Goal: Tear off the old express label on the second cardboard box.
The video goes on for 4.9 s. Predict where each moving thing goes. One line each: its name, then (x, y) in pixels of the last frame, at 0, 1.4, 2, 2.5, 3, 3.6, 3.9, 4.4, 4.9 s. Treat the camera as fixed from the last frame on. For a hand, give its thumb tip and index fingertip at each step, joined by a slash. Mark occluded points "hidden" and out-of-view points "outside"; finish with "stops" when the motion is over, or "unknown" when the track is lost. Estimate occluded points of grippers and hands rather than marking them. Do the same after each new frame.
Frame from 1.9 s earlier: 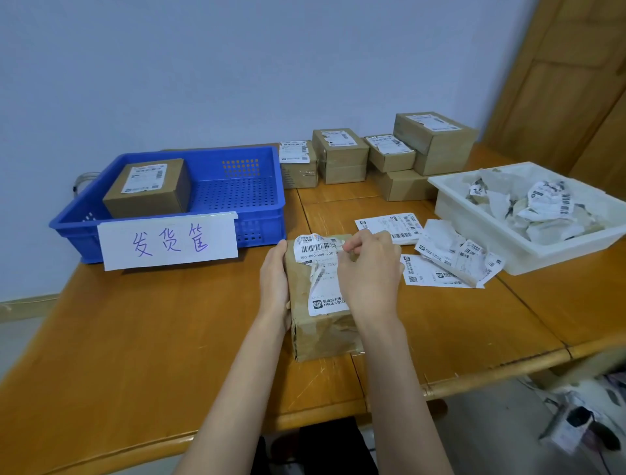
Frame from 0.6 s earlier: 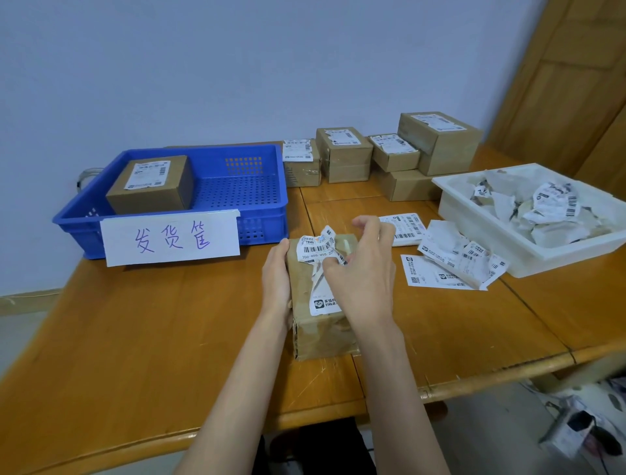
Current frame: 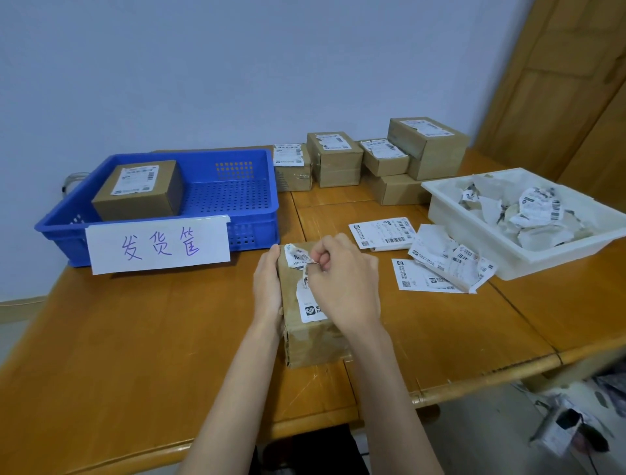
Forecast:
torn old express label: (305, 281) (315, 282) (321, 279) (319, 278) (320, 277) (319, 277) (319, 278) (317, 275) (316, 271)
right hand: (312, 260)/(307, 258) (323, 260)/(309, 226) (343, 269)/(350, 270) (349, 261)/(344, 271) (338, 274)/(359, 250) (353, 267)/(352, 278) (339, 262)/(351, 272) (333, 277)/(338, 262) (290, 321)/(309, 309)

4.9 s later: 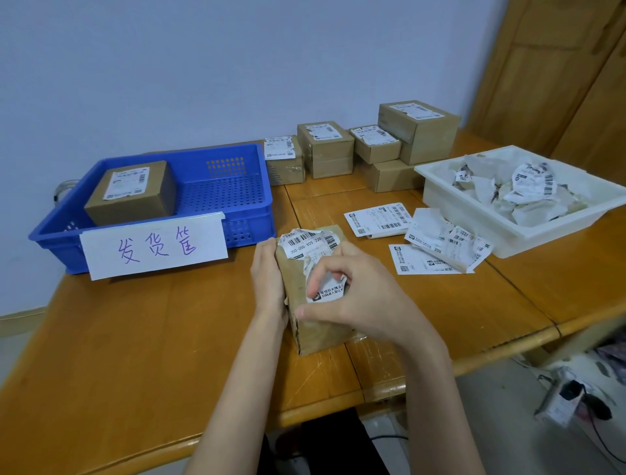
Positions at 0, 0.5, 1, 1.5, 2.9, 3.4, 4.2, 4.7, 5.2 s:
torn old express label: (313, 260) (311, 257) (315, 257) (312, 256) (316, 251) (317, 251) (317, 246) (319, 252) (314, 251)
right hand: (290, 311)/(308, 298) (299, 301)/(308, 295) (304, 291)/(310, 292) (310, 289)/(315, 291) (328, 267)/(333, 264) (321, 262)/(334, 261) (319, 257)/(334, 251) (332, 291)/(337, 274) (324, 266)/(325, 266)

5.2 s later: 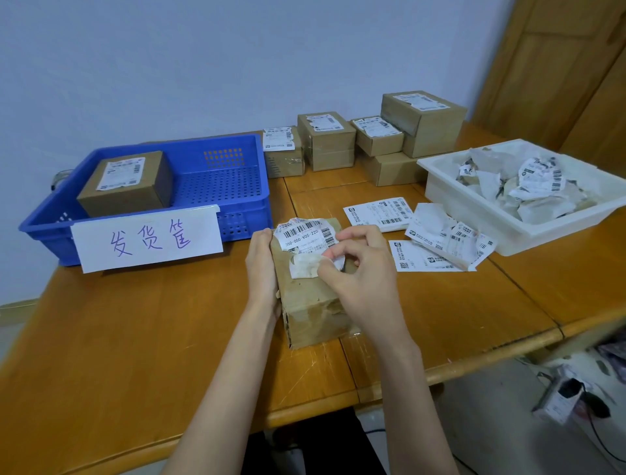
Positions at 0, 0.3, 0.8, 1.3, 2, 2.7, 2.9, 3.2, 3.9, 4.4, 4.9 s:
torn old express label: (309, 247) (310, 248) (308, 249) (310, 249) (302, 254) (300, 252) (299, 260) (299, 261) (314, 255) (309, 252) (311, 248)
left hand: (273, 230)/(286, 233) (273, 230)/(285, 233) (274, 232)/(285, 235) (273, 231)/(285, 235) (272, 231)/(280, 242) (271, 232)/(281, 240) (270, 233)/(278, 243) (271, 232)/(277, 244) (271, 232)/(280, 240) (272, 232)/(283, 237) (273, 231)/(286, 234)
right hand: (319, 263)/(320, 263) (309, 283)/(315, 255) (325, 256)/(327, 255) (341, 260)/(342, 235) (333, 254)/(316, 254) (308, 244)/(317, 253) (316, 247)/(315, 250) (317, 244)/(312, 250) (326, 242)/(321, 256) (319, 244)/(321, 224) (309, 265)/(316, 233)

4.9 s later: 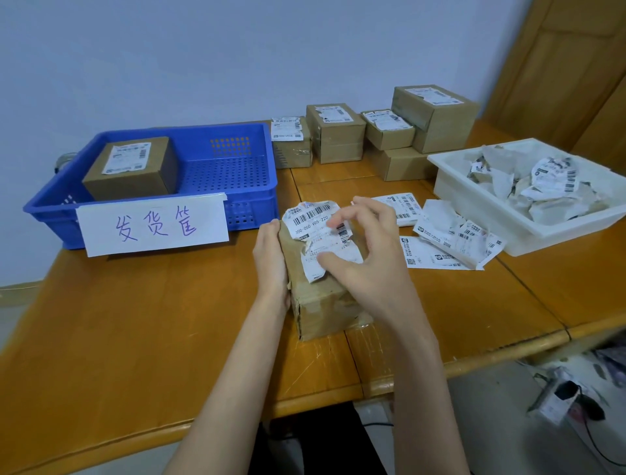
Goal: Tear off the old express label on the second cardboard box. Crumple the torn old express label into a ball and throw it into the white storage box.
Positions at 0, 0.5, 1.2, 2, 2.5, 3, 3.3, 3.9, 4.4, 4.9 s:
torn old express label: (321, 240) (324, 244) (320, 228) (380, 169) (610, 146) (537, 183) (536, 184) (545, 171) stops
taped brown cardboard box: (321, 282) (324, 281) (320, 279) (316, 270) stops
wrinkled express label with backing: (460, 234) (460, 234) (460, 234) (460, 234) (460, 234) (460, 234) (460, 234) (478, 231) (452, 225) (442, 225)
left hand: (281, 222)/(293, 225) (282, 224)/(293, 227) (281, 223)/(294, 225) (289, 173)/(299, 157) (511, 211)/(507, 226) (509, 213)/(504, 220) (510, 212)/(506, 221) (450, 200)/(462, 203) (430, 230)/(417, 221) (407, 218)/(399, 217)
right hand: (318, 257)/(327, 225) (340, 281)/(324, 248) (327, 238)/(330, 238) (374, 198)/(369, 210) (587, 166)/(587, 180) (532, 198)/(527, 202) (532, 185)/(527, 200) (547, 163)/(551, 154) (471, 249)/(476, 228) (457, 242)/(482, 233)

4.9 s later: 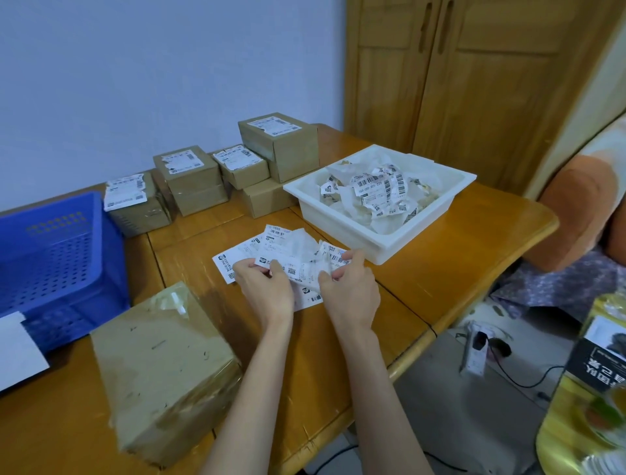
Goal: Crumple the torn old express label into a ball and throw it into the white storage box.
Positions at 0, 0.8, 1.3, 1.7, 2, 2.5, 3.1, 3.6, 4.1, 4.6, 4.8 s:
wrinkled express label with backing: (305, 259) (312, 253) (322, 264) (320, 269) (318, 268) (312, 258) stops
left hand: (270, 261)/(261, 263) (290, 258)/(270, 243) (328, 253)/(330, 234) (315, 241)/(314, 245) (306, 242)/(311, 250) (286, 245)/(295, 249) (309, 232)/(307, 248) (295, 250)/(295, 258) (294, 225)/(311, 239) (301, 236)/(307, 251) (294, 240)/(301, 252)
right hand: (323, 270)/(344, 253) (350, 246)/(346, 234) (337, 249)/(331, 249) (319, 248)/(317, 252) (322, 250)/(319, 253) (330, 250)/(321, 251) (311, 242)/(314, 256) (330, 247)/(325, 255) (324, 234)/(322, 247) (321, 239)/(320, 246) (327, 237)/(322, 244)

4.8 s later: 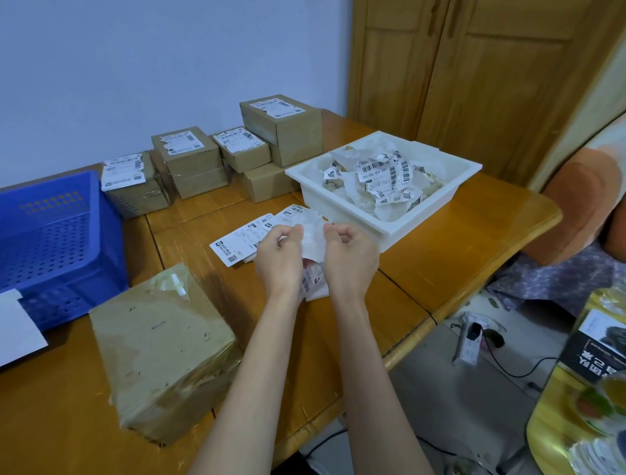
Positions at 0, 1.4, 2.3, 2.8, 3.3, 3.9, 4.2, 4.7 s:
wrinkled express label with backing: (313, 243) (304, 232) (311, 232) (309, 238) (309, 248) (295, 234) (308, 234) (318, 233)
left hand: (296, 225)/(304, 237) (270, 209)/(290, 222) (289, 224)/(300, 229) (309, 212)/(307, 223) (297, 228)/(283, 230) (285, 220)/(278, 227) (304, 218)/(288, 229) (293, 225)/(317, 236)
right hand: (330, 222)/(324, 230) (315, 230)/(312, 236) (331, 221)/(319, 243) (322, 227)/(324, 242) (319, 234)/(329, 249) (285, 242)/(294, 252) (311, 244)/(308, 240) (324, 230)/(320, 236)

